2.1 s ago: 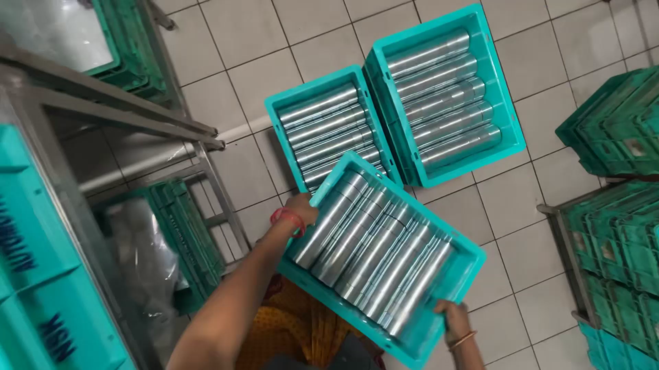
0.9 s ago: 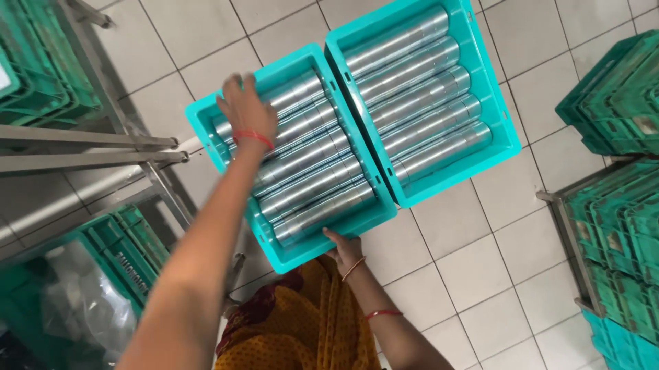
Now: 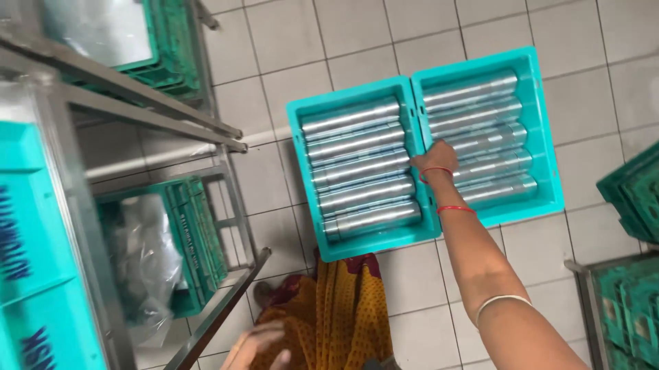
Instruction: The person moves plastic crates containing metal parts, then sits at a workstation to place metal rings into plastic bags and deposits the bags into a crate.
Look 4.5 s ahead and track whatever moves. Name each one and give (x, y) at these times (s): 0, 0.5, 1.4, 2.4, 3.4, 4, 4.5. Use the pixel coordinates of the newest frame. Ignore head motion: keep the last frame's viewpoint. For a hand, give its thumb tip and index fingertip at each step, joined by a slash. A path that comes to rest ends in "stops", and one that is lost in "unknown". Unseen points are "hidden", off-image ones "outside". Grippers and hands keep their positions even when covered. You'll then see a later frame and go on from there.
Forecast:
teal crate of metal rings: (36, 257) (36, 257) outside outside (384, 224) (455, 144) (448, 114)
left hand: (287, 345)/(279, 332) outside/(123, 368) outside outside (329, 163)/(329, 149) (412, 79)/(420, 70) (389, 101)/(388, 80)
right hand: (411, 161)/(433, 151) (295, 253)/(292, 232) outside/(21, 229) (288, 128)/(291, 111) (463, 292)/(464, 286) (479, 233)/(480, 235) (461, 200)/(461, 201)

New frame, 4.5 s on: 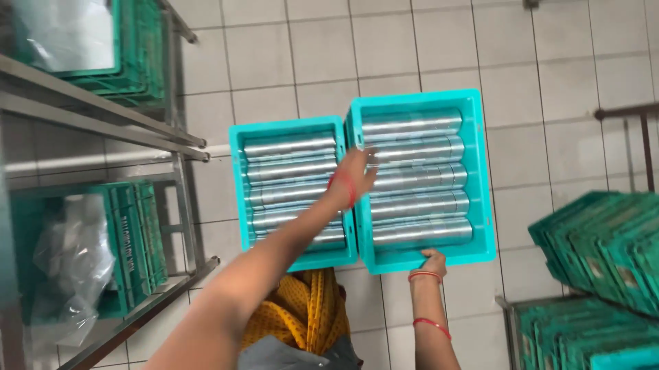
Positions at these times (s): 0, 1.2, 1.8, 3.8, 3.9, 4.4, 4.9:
teal crate of metal rings: (420, 182) (476, 206) hidden hidden hidden hidden hidden
left hand: (374, 168)/(374, 151) outside outside outside outside outside outside
right hand: (427, 251)/(427, 253) (254, 267)/(256, 254) (70, 362)/(70, 343) outside outside outside outside

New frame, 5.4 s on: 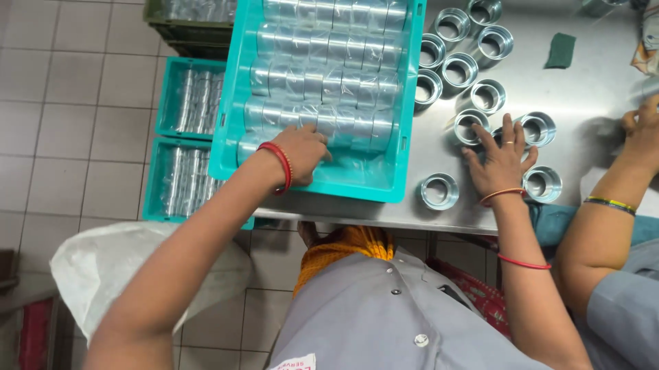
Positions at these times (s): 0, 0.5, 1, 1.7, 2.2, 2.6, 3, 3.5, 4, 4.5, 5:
shiny metal ring: (326, 144) (342, 136) (358, 129) (425, 130) (454, 134) (458, 128) stops
shiny metal ring: hidden hidden hidden hidden (324, 145) (324, 145) (324, 145) (324, 145) (324, 145) (324, 145) (346, 135)
shiny metal ring: (494, 43) (494, 43) (494, 43) (494, 43) (494, 43) (527, 33) (530, 33) (577, 47) (592, 68) stops
shiny metal ring: (459, 70) (459, 70) (459, 70) (459, 70) (459, 70) (459, 70) (504, 47) (564, 67) stops
shiny metal ring: (452, 25) (452, 25) (452, 25) (452, 25) (452, 25) (452, 25) (452, 25) (452, 25) (487, 16) (554, 34) outside
shiny metal ring: (429, 51) (429, 51) (429, 51) (429, 51) (429, 51) (429, 51) (429, 51) (429, 51) (466, 41) (523, 50) (524, 3)
shiny metal ring: (425, 87) (425, 87) (425, 87) (425, 87) (425, 87) (425, 87) (425, 87) (425, 87) (462, 76) (499, 75) (497, 13)
clear plastic bags: hidden (330, 128) (350, 130) (308, 99) (289, 155) (284, 162) (309, 143) (322, 133) (317, 138) (302, 128) (324, 131)
left hand: (305, 173)/(326, 160) (340, 125)/(340, 123) (363, 137)/(354, 126) (310, 88)/(299, 76) (295, 159)/(297, 148) (290, 165)/(286, 154) (310, 145)/(316, 132) (317, 138)/(327, 124) (314, 139)/(321, 129) (295, 132)/(306, 118) (328, 141)/(328, 143)
right hand: (464, 153)/(473, 127) (339, 166)/(351, 128) (387, 122)/(373, 124) (430, 130)/(435, 109) (451, 151)/(451, 134) (498, 67)/(508, 33) (501, 61)/(508, 36) (552, 89)/(569, 59) (460, 81)/(461, 57) (499, 83)/(521, 67) (423, 104)/(422, 87)

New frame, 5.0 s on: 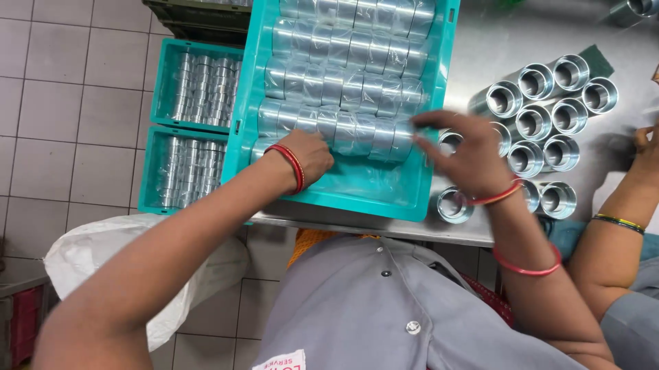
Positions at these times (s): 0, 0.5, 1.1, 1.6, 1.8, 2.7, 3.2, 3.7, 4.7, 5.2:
shiny metal ring: (331, 163) (358, 153) (355, 151) (358, 158) (388, 152) (443, 134) (461, 144) (478, 150) stops
shiny metal ring: hidden hidden (282, 153) (282, 153) (282, 153) (282, 153) (288, 150) (291, 148) (366, 141) (372, 146)
shiny metal ring: (454, 205) (454, 205) (454, 205) (454, 205) (454, 205) (454, 205) (478, 173) (482, 181) (488, 198) (488, 198)
clear plastic bags: (308, 162) (332, 165) (347, 167) (335, 156) (291, 142) (255, 148) (282, 158) (309, 149) (364, 133) (353, 147)
left hand: (313, 164)/(313, 166) (353, 143)/(350, 142) (377, 179)/(345, 156) (336, 157)/(327, 148) (287, 137)/(277, 120) (256, 146)/(262, 134) (270, 157)/(288, 147) (286, 160)/(288, 157) (373, 162)/(343, 142) (349, 150)/(341, 150)
right hand: (417, 141)/(417, 121) (354, 178)/(360, 141) (376, 143)/(370, 144) (367, 146)/(368, 138) (409, 138)/(402, 120) (418, 158)/(435, 116) (446, 177)/(450, 172) (464, 168)/(472, 174) (382, 131)/(377, 134) (409, 120)/(398, 121)

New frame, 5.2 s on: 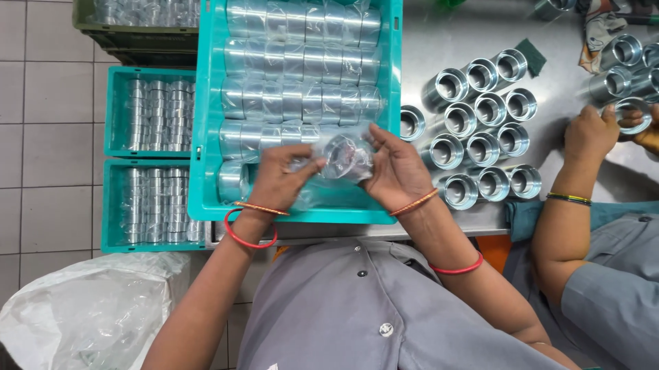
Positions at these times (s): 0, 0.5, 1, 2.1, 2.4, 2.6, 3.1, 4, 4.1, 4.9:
shiny metal ring: (345, 157) (416, 165) (419, 123) (424, 119) stops
shiny metal ring: (233, 181) (233, 181) hidden (332, 150) (329, 157) (329, 159) (431, 163) (424, 162) stops
shiny metal ring: hidden hidden hidden hidden hidden hidden (368, 146) (363, 160) (368, 154) (331, 155)
clear plastic bags: (327, 159) (163, 148) hidden (307, 191) (307, 184) (283, 167) (282, 169) (284, 181) (285, 177) (316, 168)
left hand: (324, 163)/(315, 164) (165, 142)/(147, 145) (242, 166)/(239, 155) (327, 146)/(325, 142) (311, 144)/(300, 146) (279, 135)/(278, 141) (273, 173)/(277, 157) (276, 183)/(283, 171) (279, 182)/(287, 167) (339, 170)/(319, 162)
right hand: (377, 128)/(367, 130) (413, 186)/(407, 159) (419, 127)/(415, 112) (331, 172)/(339, 152) (329, 164)/(337, 145) (333, 166)/(340, 156) (421, 177)/(432, 167) (376, 179)/(347, 156) (380, 183)/(348, 170) (347, 161)/(342, 157)

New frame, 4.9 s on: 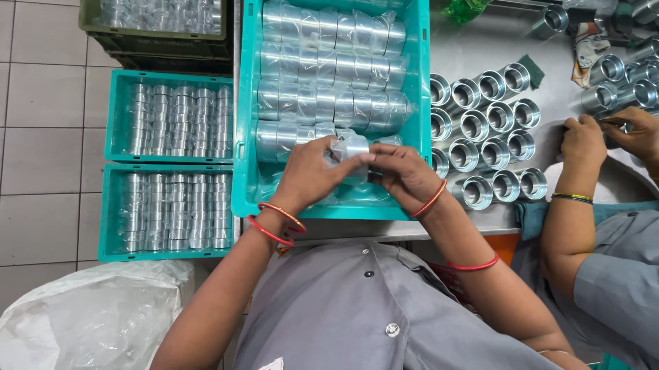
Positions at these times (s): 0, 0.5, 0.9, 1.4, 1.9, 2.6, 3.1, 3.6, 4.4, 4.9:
shiny metal ring: (352, 152) (344, 165) (426, 108) (454, 55) (464, 49) stops
shiny metal ring: hidden (392, 148) (392, 148) (392, 148) (380, 153) (364, 161) (356, 153) (350, 156) (510, 55) (484, 53)
clear plastic bags: (340, 164) (335, 164) (318, 157) (318, 160) (325, 169) (335, 189) (333, 183) (337, 170) (295, 180) (282, 185)
left hand: (367, 165)/(342, 159) (336, 155)/(329, 157) (313, 143)/(295, 154) (311, 161)/(311, 147) (311, 162)/(319, 153) (359, 166)/(355, 161) (348, 144)/(352, 155) (347, 155)/(337, 146) (277, 159)/(270, 171) (269, 174)/(257, 161)
right hand: (371, 157)/(365, 154) (353, 169)/(351, 145) (449, 104)/(447, 76) (455, 72)/(448, 56) (381, 148)/(383, 132) (379, 154)/(378, 118) (383, 142)/(390, 132) (359, 170)/(356, 142) (516, 66)/(520, 38) (491, 58)/(488, 46)

